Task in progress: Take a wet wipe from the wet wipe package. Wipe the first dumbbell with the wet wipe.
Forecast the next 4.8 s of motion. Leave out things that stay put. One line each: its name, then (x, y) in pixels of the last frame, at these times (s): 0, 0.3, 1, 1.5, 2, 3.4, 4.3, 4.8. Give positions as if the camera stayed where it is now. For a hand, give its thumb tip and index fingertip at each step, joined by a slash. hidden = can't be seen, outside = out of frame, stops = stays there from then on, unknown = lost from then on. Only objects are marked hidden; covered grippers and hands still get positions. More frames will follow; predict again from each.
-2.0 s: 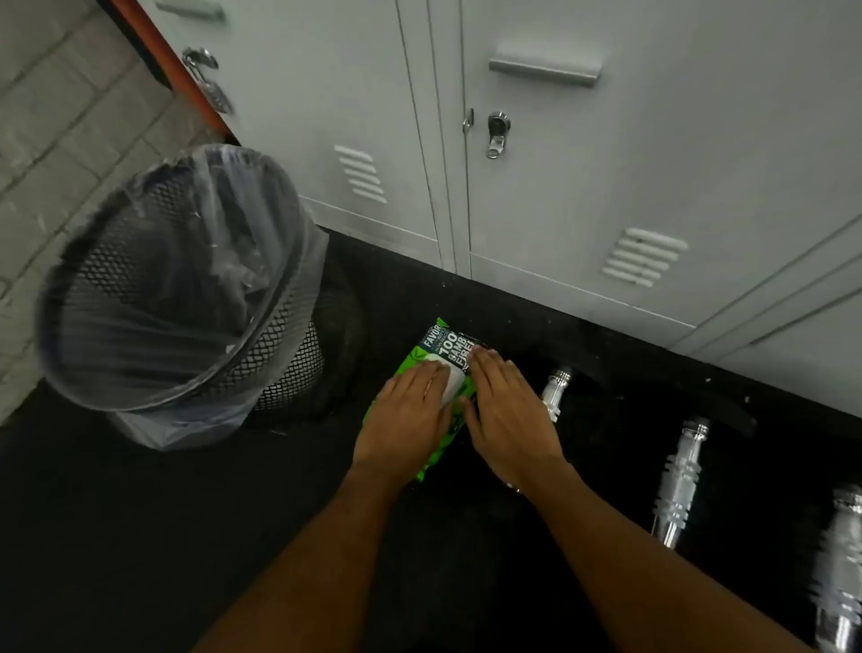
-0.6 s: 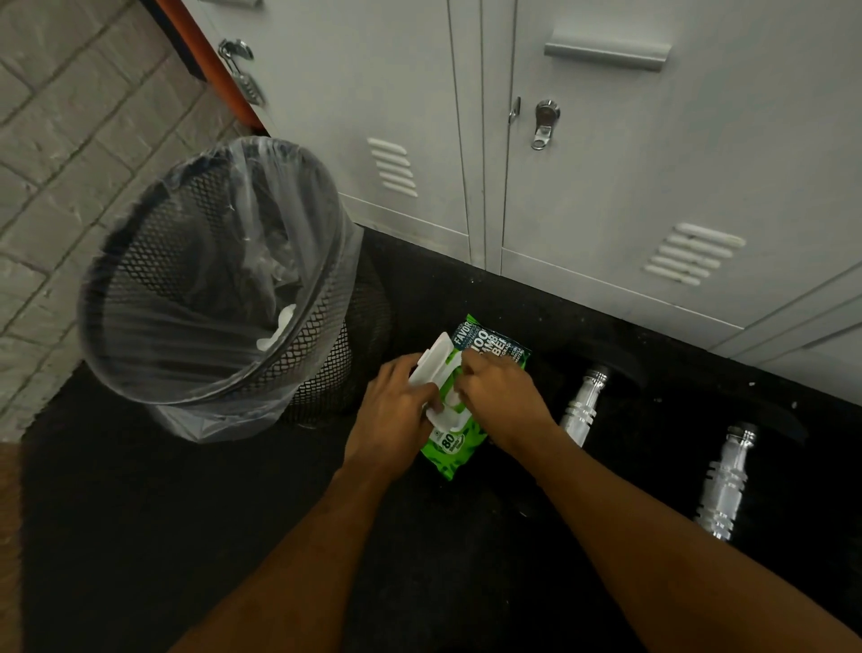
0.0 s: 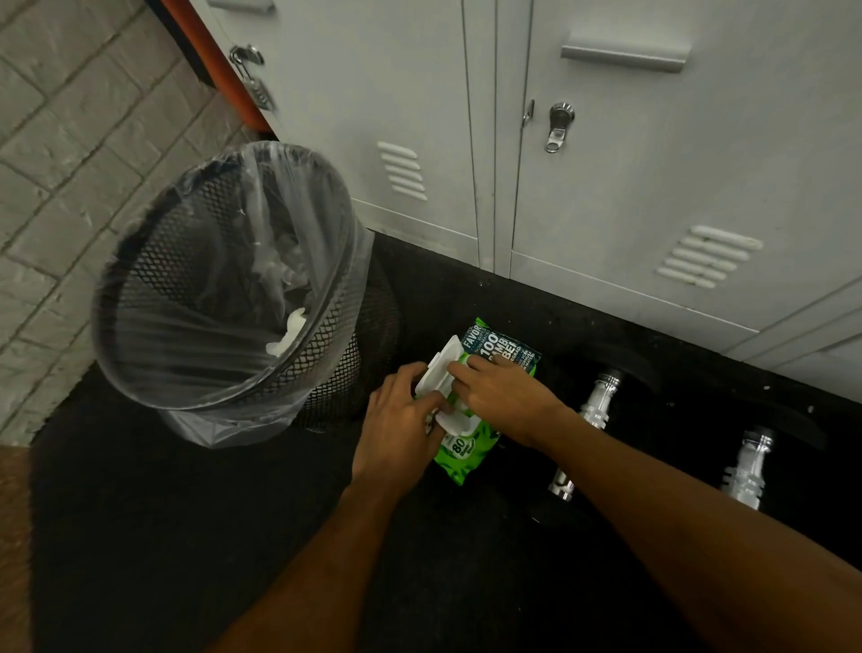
white wet wipe: hidden hidden hidden (489, 315) (537, 383) (576, 395) (635, 380) (614, 392)
left hand: (446, 428)/(446, 409) (447, 426)/(445, 406) (445, 424)/(445, 399) (461, 395)/(461, 387) (476, 393)/(454, 343) (572, 373)/(544, 364) (633, 356)/(623, 320) (611, 406)/(607, 383)
right hand: (479, 393)/(457, 376) (480, 395)/(457, 369) (459, 400)/(457, 382) (492, 310)/(490, 304) (526, 350)/(522, 338) (594, 364)/(580, 362) (675, 343)/(645, 334) (598, 416)/(600, 365)

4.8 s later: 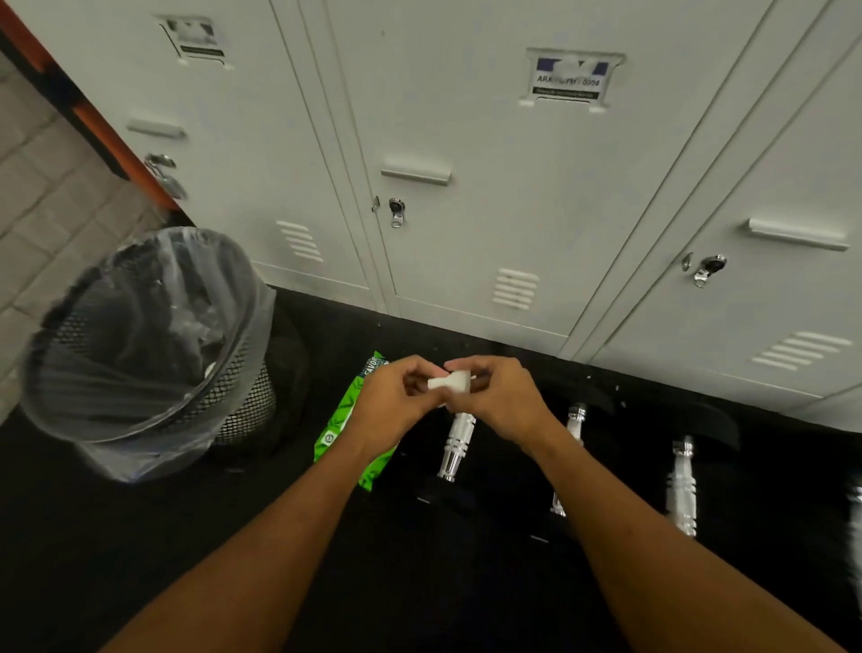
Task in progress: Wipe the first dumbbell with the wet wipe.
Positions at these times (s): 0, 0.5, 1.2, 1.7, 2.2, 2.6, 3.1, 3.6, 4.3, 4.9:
white wet wipe: (451, 382) (459, 406) (466, 409) (469, 402) (475, 400) (466, 421) (460, 437) (474, 400) (453, 452) (458, 439)
left hand: (449, 393)/(447, 377) (453, 399)/(449, 388) (459, 396)/(466, 382) (467, 393)/(457, 398) (476, 403)/(468, 388) (460, 428)/(456, 414) (460, 425)/(449, 411) (478, 384)/(466, 393) (459, 453)/(433, 441) (470, 430)/(454, 424)
right hand: (441, 400)/(442, 366) (465, 389)/(464, 383) (459, 445)/(473, 443) (420, 480)/(442, 500) (422, 496)/(442, 493) (424, 498)/(437, 497) (434, 497)/(436, 495) (431, 489)/(444, 479) (428, 495)/(437, 483) (440, 497)/(440, 494)

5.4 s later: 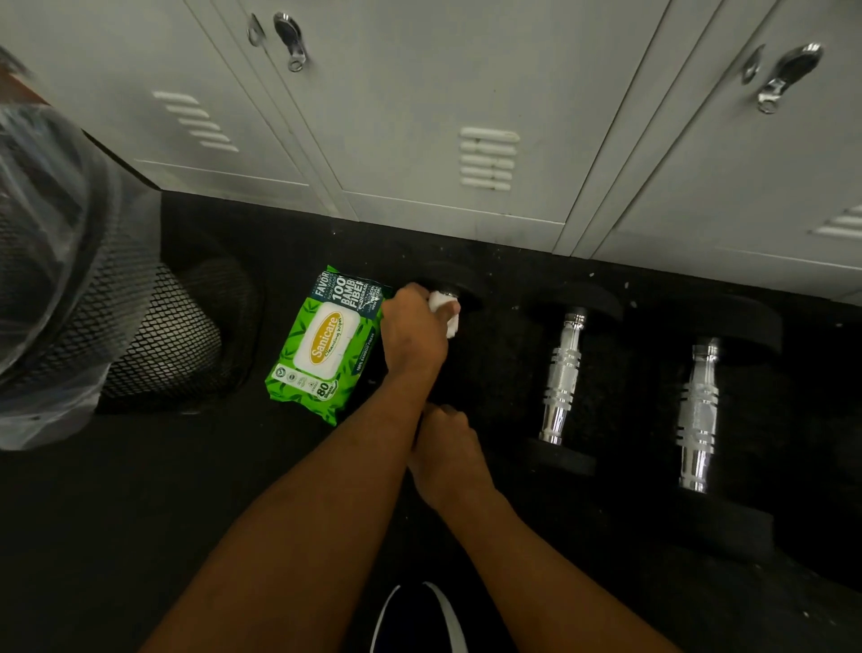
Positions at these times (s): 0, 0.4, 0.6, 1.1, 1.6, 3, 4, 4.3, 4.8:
white wet wipe: (446, 311) (434, 345) (422, 377) (437, 342) (429, 352) (423, 327) (421, 336) (437, 300) (416, 369)
left hand: (456, 298)/(434, 299) (444, 346)/(418, 343) (432, 380)/(405, 378) (455, 333)/(431, 336) (439, 354)/(412, 350) (422, 320)/(417, 347) (411, 332)/(408, 348) (427, 298)/(423, 313) (413, 384)/(406, 380)
right hand: (401, 431)/(412, 426) (390, 433)/(411, 418) (390, 431)/(411, 410) (392, 431)/(406, 417) (397, 432)/(408, 413) (378, 422)/(420, 407) (379, 423)/(416, 409) (380, 422)/(417, 409) (386, 431)/(412, 412)

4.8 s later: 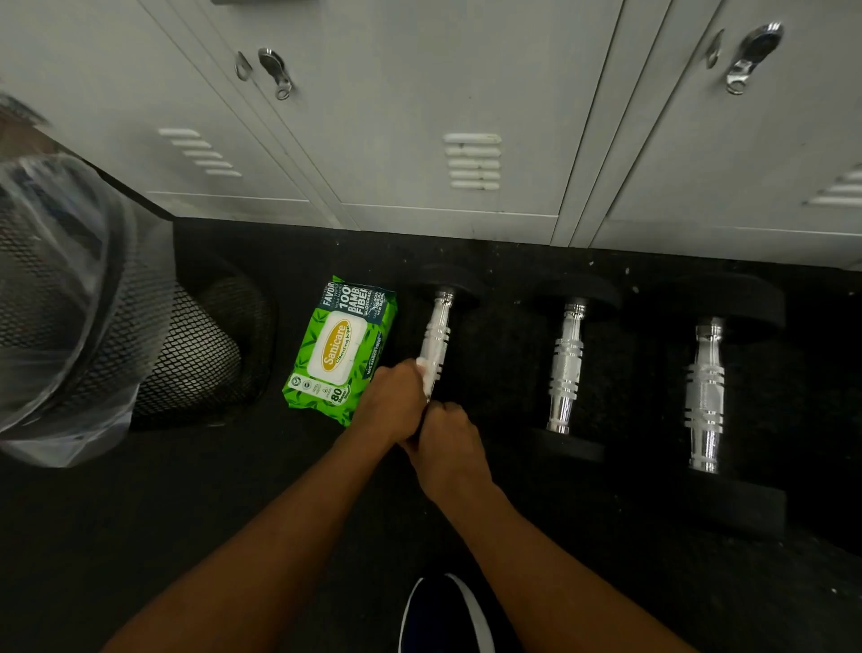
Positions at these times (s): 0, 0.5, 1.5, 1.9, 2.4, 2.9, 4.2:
white wet wipe: (424, 370) (437, 311) hidden hidden hidden hidden hidden
left hand: (422, 385)/(415, 382) (433, 309)/(425, 323) (418, 340)/(454, 325) (436, 329)/(470, 316) (410, 391)/(443, 388) (443, 335)/(446, 327) (445, 333)/(454, 321)

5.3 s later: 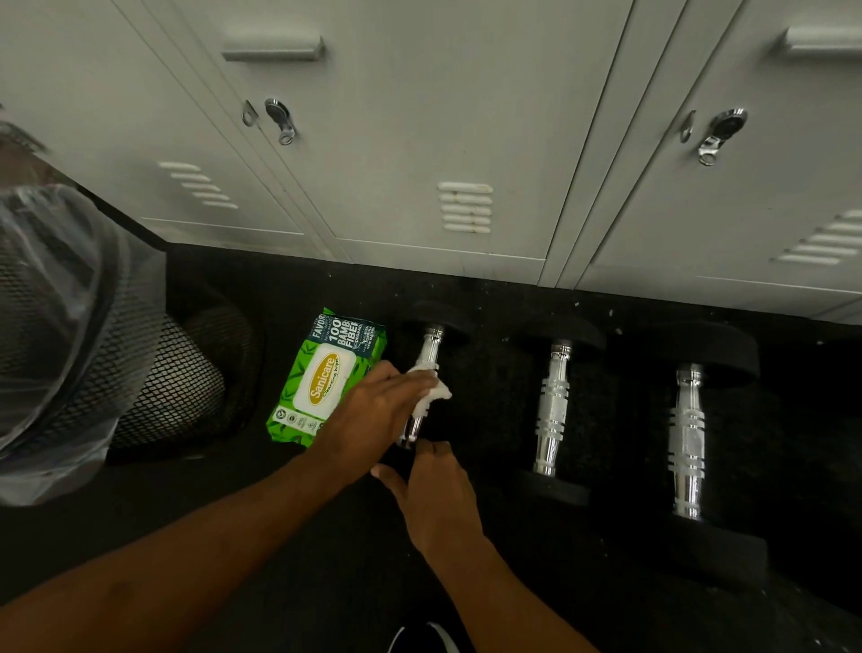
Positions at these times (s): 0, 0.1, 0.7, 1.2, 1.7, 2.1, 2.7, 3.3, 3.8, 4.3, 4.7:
white wet wipe: (431, 392) (433, 383) (429, 358) (429, 363) (437, 354) (426, 393) (431, 373) (412, 408) (418, 398) (421, 396) (407, 425)
left hand: (417, 400)/(436, 375) (419, 394)/(437, 369) (418, 343)/(432, 353) (416, 360)/(428, 367) (420, 338)/(449, 348) (406, 368)/(425, 392) (409, 344)/(434, 363) (401, 391)/(411, 407) (400, 379)/(415, 389) (401, 386)/(411, 394) (395, 399)/(401, 415)

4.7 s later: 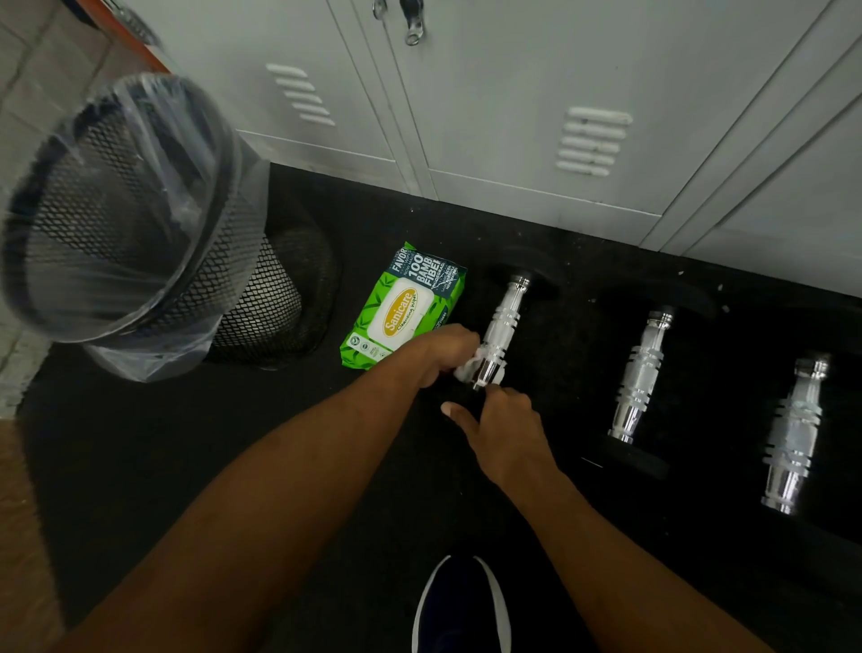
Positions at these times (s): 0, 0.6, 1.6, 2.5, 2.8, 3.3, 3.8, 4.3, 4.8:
white wet wipe: (478, 370) (517, 310) (505, 331) (473, 370) (495, 343) (508, 331) (471, 349) (554, 288) (825, 319)
left hand: (469, 343)/(475, 360) (498, 296)/(519, 306) (488, 311)/(508, 330) (469, 347)/(470, 367) (484, 318)/(501, 334) (516, 290)/(517, 327) (465, 342)/(466, 359) (527, 305)/(550, 259) (763, 327)/outside
right hand: (445, 399)/(480, 394) (447, 398)/(483, 388) (445, 396)/(482, 387) (446, 399)/(482, 388) (446, 398)/(483, 386) (446, 400)/(483, 392) (440, 402)/(478, 409) (601, 325)/(627, 308) (834, 383)/(834, 373)

